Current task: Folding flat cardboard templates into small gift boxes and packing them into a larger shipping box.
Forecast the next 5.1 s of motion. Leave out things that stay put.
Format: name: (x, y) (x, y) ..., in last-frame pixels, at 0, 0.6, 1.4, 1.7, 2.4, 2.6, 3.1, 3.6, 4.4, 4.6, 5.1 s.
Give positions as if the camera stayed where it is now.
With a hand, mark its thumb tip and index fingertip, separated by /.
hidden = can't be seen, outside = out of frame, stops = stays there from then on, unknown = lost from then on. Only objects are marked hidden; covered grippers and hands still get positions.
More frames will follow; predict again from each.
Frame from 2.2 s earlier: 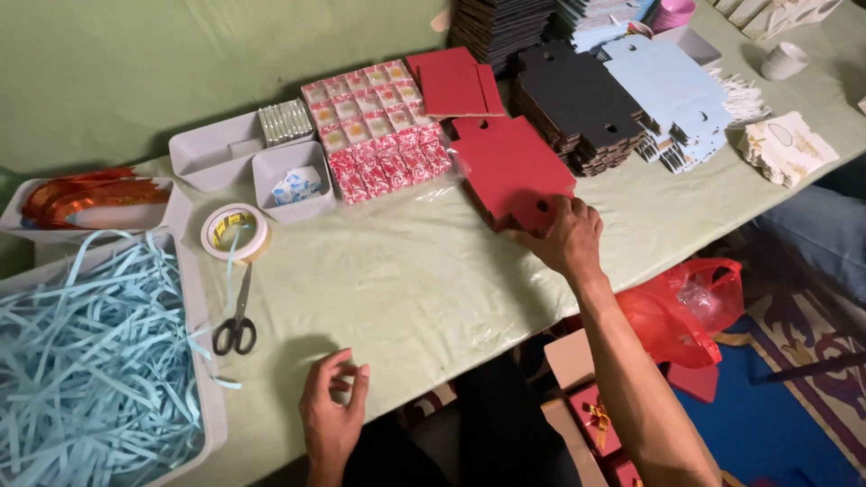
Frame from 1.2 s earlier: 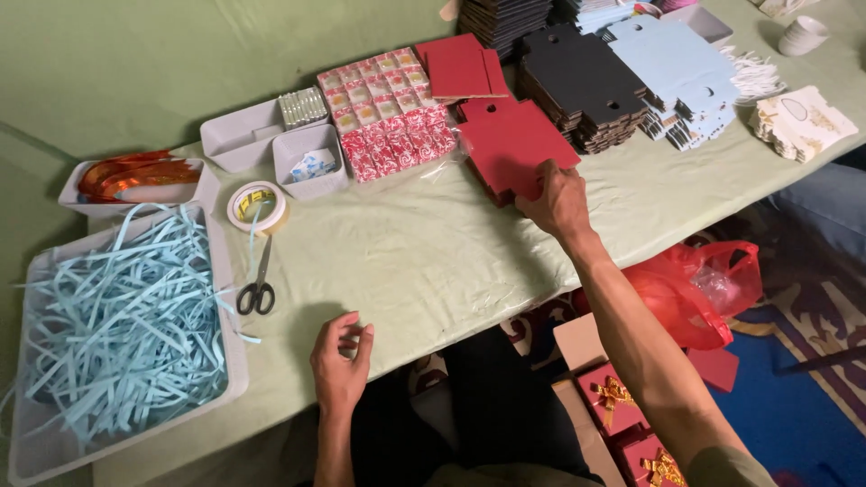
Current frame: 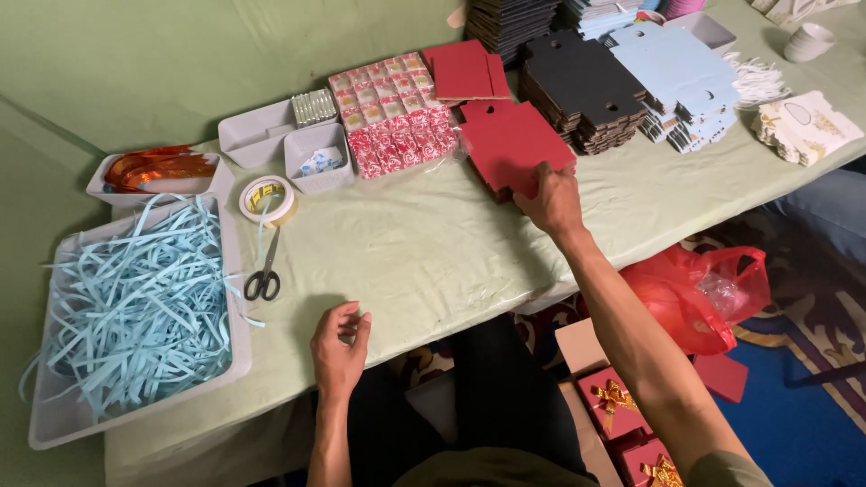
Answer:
red and brown cardboard box template: (517, 147) (527, 159) (392, 286) (412, 285) (392, 280) stops
left hand: (367, 315)/(356, 307) (364, 317)/(353, 308) (338, 305)/(322, 296) (355, 305)/(324, 293) (365, 288)/(330, 270) (361, 285)/(323, 267) (356, 291)/(333, 279) (370, 282)/(356, 266) (382, 279)/(368, 267) (373, 280)/(356, 267) (352, 256)/(338, 247)
right hand: (516, 200)/(537, 181) (559, 221)/(578, 202) (451, 320)/(440, 325) (458, 307)/(471, 303) (431, 279)/(446, 256) (427, 269)/(439, 251) (424, 270)/(432, 252) (405, 279)/(406, 259) (399, 283)/(403, 266) (399, 284)/(404, 262) (404, 239)/(408, 220)

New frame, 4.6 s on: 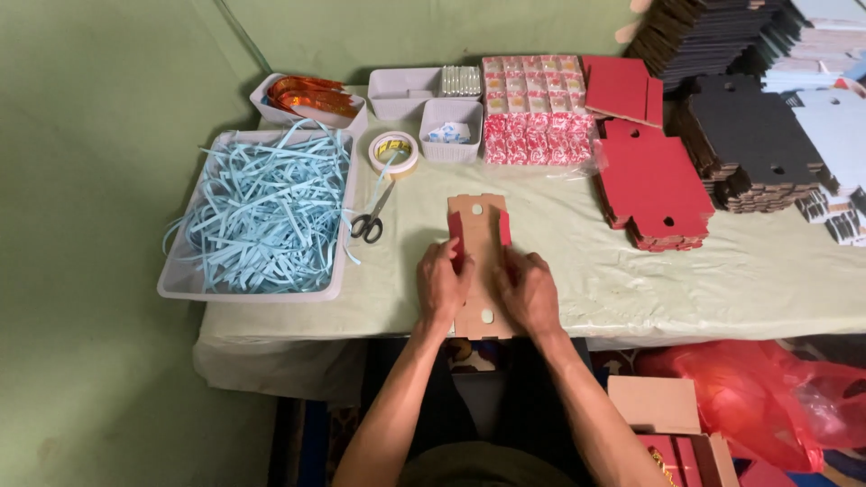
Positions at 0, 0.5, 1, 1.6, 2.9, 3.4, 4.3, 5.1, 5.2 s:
red and brown cardboard box template: (482, 264) (483, 262) (483, 263) (483, 263) (487, 278) stops
left hand: (470, 258)/(457, 240) (456, 229)/(444, 216) (451, 230)/(449, 218) (451, 225)/(453, 221) (456, 232)/(451, 224) (455, 233)/(451, 227) (454, 233)/(451, 227) (459, 244)/(457, 233) (460, 245)/(458, 230)
right hand: (495, 271)/(505, 252) (510, 230)/(519, 213) (506, 228)/(507, 214) (505, 224)/(505, 216) (506, 226)/(510, 221) (511, 241)/(512, 226) (510, 239)/(506, 226) (505, 240)/(500, 233) (505, 241)/(502, 232)

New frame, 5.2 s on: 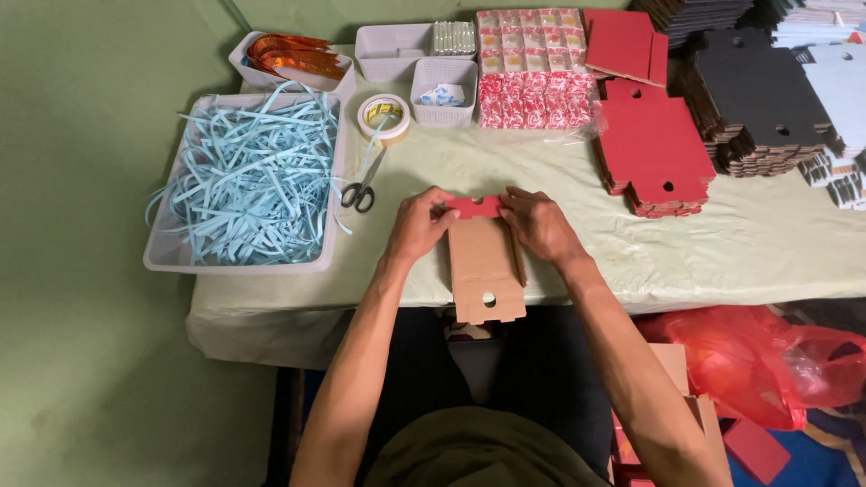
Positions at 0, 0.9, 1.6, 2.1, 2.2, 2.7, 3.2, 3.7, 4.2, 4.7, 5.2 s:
red and brown cardboard box template: (484, 253) (480, 254) (479, 255) (479, 254) (479, 253) (480, 253) (480, 252) (482, 257) (488, 258) (484, 224) (491, 238)
left hand: (455, 213)/(453, 198) (458, 211)/(452, 210) (462, 206)/(453, 207) (463, 203)/(455, 204) (460, 202)/(453, 205) (459, 199)/(449, 205) (459, 203)/(454, 204) (450, 222)/(439, 209) (456, 230)/(435, 204) (505, 314)/(486, 289) (444, 252)/(441, 253)
right hand: (502, 209)/(498, 200) (492, 215)/(494, 203) (488, 208)/(493, 201) (488, 208)/(492, 200) (488, 207)/(492, 201) (493, 202)/(504, 205) (493, 205)/(492, 197) (492, 222)/(506, 201) (497, 222)/(497, 207) (437, 242)/(433, 247) (522, 228)/(535, 212)

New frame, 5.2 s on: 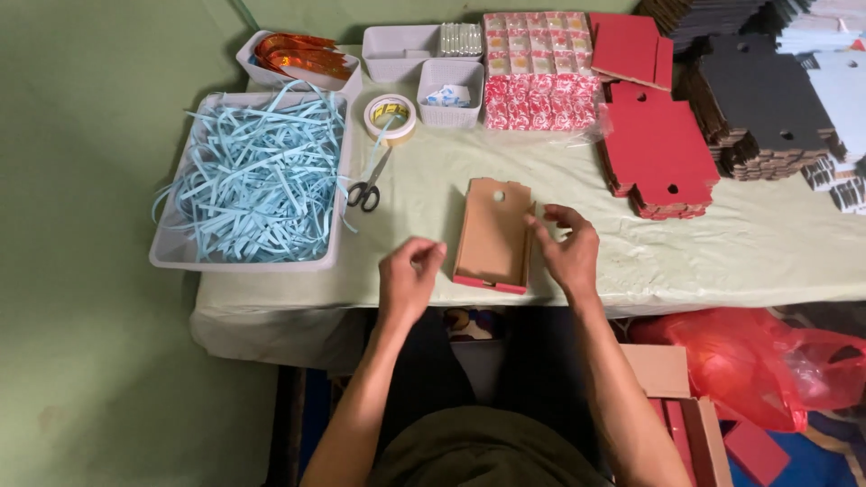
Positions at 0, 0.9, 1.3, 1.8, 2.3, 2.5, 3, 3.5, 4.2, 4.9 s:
left hand: (448, 250)/(444, 251) (453, 218)/(447, 199) (452, 216)/(451, 200) (452, 215)/(451, 208) (450, 207)/(453, 201) (451, 208)/(446, 198) (456, 210)/(451, 198) (448, 204)/(446, 198) (448, 208)/(446, 199) (457, 218)/(455, 213)
right hand: (525, 227)/(538, 212) (513, 223)/(513, 197) (511, 224)/(511, 202) (509, 224)/(510, 203) (509, 225)/(508, 197) (510, 224)/(513, 194) (507, 228)/(514, 192) (498, 219)/(510, 201) (500, 216)/(509, 199) (507, 224)/(499, 211)

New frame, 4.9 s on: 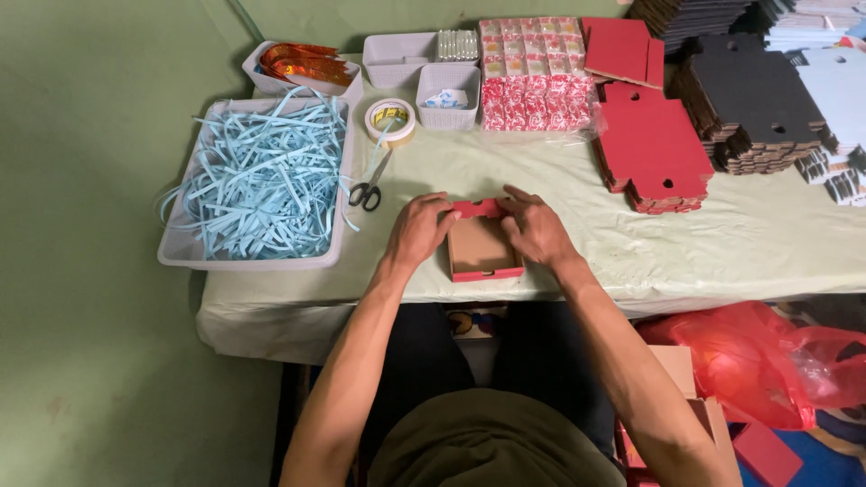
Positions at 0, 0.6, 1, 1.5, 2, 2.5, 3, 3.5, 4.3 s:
right hand: (505, 218)/(497, 206) (497, 216)/(496, 207) (495, 214)/(495, 207) (490, 212)/(493, 210) (492, 208)/(502, 212) (498, 201)/(506, 210) (499, 198)/(505, 209) (502, 200)/(503, 207) (500, 217)/(506, 203)

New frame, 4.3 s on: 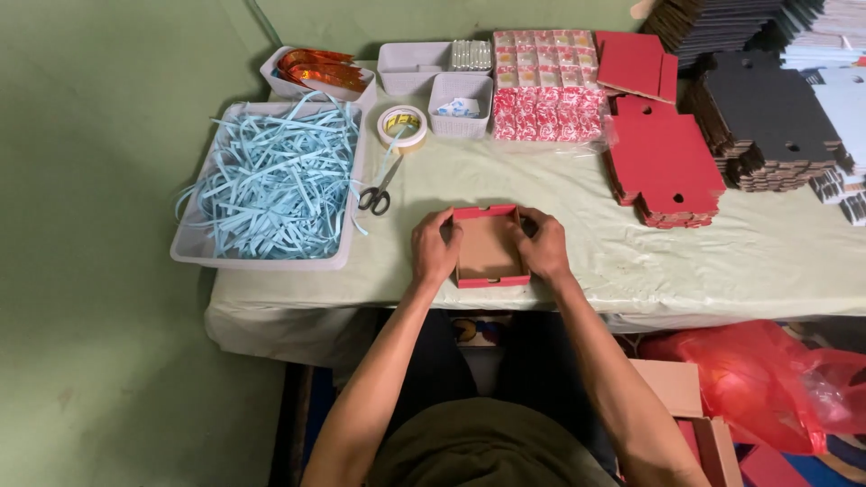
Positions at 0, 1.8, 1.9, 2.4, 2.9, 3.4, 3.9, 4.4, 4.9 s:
red and brown cardboard box template: (489, 246) (481, 219) (475, 216) (470, 220) (466, 211) (463, 211) (439, 212) (429, 212) (429, 212)
flat red cardboard sleeve: (637, 68) (637, 68) (637, 68) (637, 68) (637, 68) (637, 68) (650, 65) (689, 58) (529, 198)
left hand: (459, 223)/(454, 207) (445, 209)/(438, 183) (437, 212)/(431, 185) (430, 225)/(427, 214) (425, 225)/(422, 213) (426, 226)/(423, 211) (399, 226)/(395, 213) (397, 213)/(383, 207) (492, 228)/(446, 194)

